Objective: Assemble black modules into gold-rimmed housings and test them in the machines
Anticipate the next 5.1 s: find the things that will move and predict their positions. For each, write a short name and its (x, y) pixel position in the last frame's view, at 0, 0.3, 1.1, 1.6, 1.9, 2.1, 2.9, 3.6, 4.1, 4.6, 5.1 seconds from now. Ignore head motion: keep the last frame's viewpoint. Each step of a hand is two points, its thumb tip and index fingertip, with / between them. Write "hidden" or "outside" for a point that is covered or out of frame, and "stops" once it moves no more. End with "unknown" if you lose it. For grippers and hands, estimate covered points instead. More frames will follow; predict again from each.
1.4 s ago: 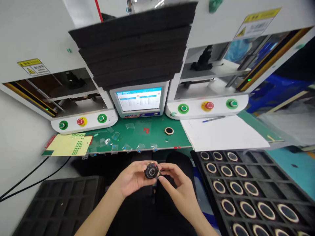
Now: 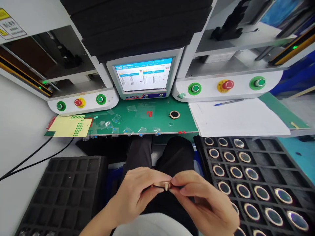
gold-rimmed watch housing: (163, 186) (158, 181) (129, 159) (136, 158) (148, 162) (148, 162) (281, 162) (269, 175) stops
gold-rimmed watch housing: (174, 115) (174, 115) (174, 115) (174, 115) (174, 115) (174, 115) (174, 115) (174, 115) (172, 112) (158, 160) (157, 174)
clear protective film: (142, 132) (142, 132) (141, 131) (146, 151) (146, 164) (147, 164) hidden hidden hidden hidden hidden
left hand: (163, 187)/(175, 183) (158, 183)/(169, 181) (129, 151)/(133, 156) (135, 151)/(142, 156) (140, 157)/(154, 158) (146, 159)/(154, 159) (178, 165)/(178, 163) (177, 170)/(179, 169) (157, 172)/(161, 173) (153, 154)/(161, 156) (155, 175)/(159, 169)
right hand: (175, 188)/(181, 199) (172, 187)/(172, 198) (139, 128)/(140, 123) (152, 147)/(157, 138) (151, 164)/(159, 156) (156, 163)/(163, 155) (274, 156)/(282, 154) (236, 140)/(241, 140) (166, 108)/(170, 105) (157, 165)/(167, 147) (172, 176)/(181, 169)

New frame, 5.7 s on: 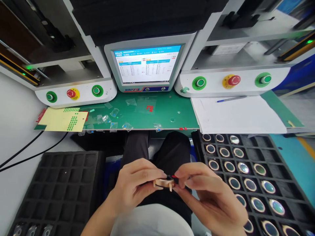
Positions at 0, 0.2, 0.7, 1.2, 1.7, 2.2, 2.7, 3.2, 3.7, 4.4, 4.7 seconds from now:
gold-rimmed watch housing: (164, 183) (163, 183) (162, 183) (159, 174) (135, 148) (137, 151) (154, 159) (161, 166) (168, 163) (260, 145) (258, 149)
clear protective film: (158, 128) (158, 128) (158, 128) (158, 128) (158, 128) (160, 137) (158, 168) (161, 168) hidden hidden hidden
left hand: (161, 189)/(169, 178) (161, 190)/(168, 177) (160, 190)/(167, 180) (158, 176)/(165, 168) (135, 143)/(135, 144) (137, 144)/(141, 146) (143, 156)/(157, 154) (160, 170)/(162, 158) (168, 164)/(168, 151) (151, 145)/(145, 148) (152, 145)/(147, 146)
right hand: (179, 185)/(185, 184) (179, 185)/(186, 185) (181, 186)/(184, 194) (179, 183)/(178, 192) (160, 126)/(161, 119) (161, 130)/(165, 122) (164, 164)/(174, 162) (169, 170)/(185, 171) (180, 163)/(198, 156) (257, 139)/(266, 139) (305, 155)/outside

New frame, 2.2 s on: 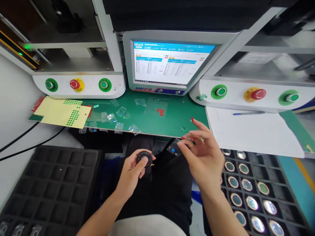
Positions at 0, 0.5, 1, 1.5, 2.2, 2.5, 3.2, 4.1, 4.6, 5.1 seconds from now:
gold-rimmed watch housing: (144, 159) (165, 172) (175, 183) (181, 179) (267, 162) (265, 166) stops
clear protective film: (174, 148) (172, 188) (179, 190) hidden hidden hidden hidden hidden hidden hidden
clear protective film: (140, 102) (140, 102) (140, 102) (140, 102) (140, 102) (140, 102) (140, 102) (163, 121) (187, 140) (254, 166)
left hand: (150, 155)/(151, 155) (160, 175)/(172, 170) (181, 194)/(180, 177) (187, 185)/(185, 167) (158, 152)/(150, 153) (160, 152)/(151, 152) (136, 131)/(137, 133) (136, 99)/(131, 100) (193, 138)/(183, 144) (198, 163)/(187, 156)
right hand: (179, 142)/(186, 135) (183, 185)/(198, 187) (190, 194)/(212, 200) (202, 186)/(224, 180) (267, 157)/(275, 157) outside (224, 170)/(231, 179) (235, 178)/(246, 181) (234, 174)/(225, 162) (272, 169)/(267, 166)

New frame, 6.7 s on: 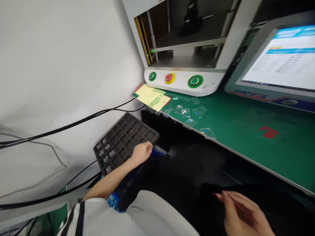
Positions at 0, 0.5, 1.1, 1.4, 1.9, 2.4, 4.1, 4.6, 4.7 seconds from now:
clear protective film: (112, 153) (112, 153) (113, 152) (113, 152) (150, 150) (241, 146) (229, 148) stops
left hand: (154, 149)/(152, 148) (112, 154)/(111, 153) (116, 150)/(115, 148) (116, 149)/(116, 148) (151, 147)/(149, 146) (239, 143)/(239, 144) (128, 139)/(129, 138) (109, 144)/(108, 144) (110, 144)/(108, 143)
right hand: (224, 196)/(229, 197) (197, 191)/(207, 194) (197, 192)/(204, 195) (199, 194)/(206, 197) (206, 188)/(214, 189) (231, 205)/(239, 207) unknown

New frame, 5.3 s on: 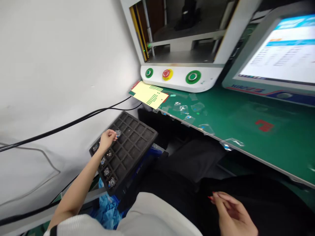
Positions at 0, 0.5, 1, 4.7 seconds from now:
clear protective film: (117, 134) (272, 162) (300, 158) (314, 160)
left hand: (118, 132)/(118, 133) (258, 153)/(246, 156) (278, 156)/(276, 154) (280, 205)/(257, 174)
right hand: (212, 192)/(219, 195) (254, 204)/(258, 205) outside outside

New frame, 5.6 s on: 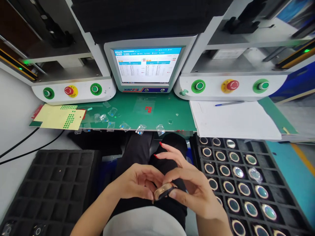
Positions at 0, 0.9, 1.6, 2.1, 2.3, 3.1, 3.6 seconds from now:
gold-rimmed watch housing: (163, 191) (157, 175) (162, 175) (163, 175) (163, 175) (152, 168) (151, 176)
left hand: (153, 198)/(166, 183) (162, 189)/(158, 160) (163, 190)/(162, 164) (165, 190)/(163, 164) (164, 189)/(164, 164) (147, 159)/(160, 166) (152, 167)/(160, 178)
right hand: (167, 190)/(162, 187) (172, 180)/(181, 176) (174, 187)/(184, 181) (175, 180)/(189, 171) (170, 177)/(181, 164) (180, 169)/(181, 160) (172, 176)/(175, 169)

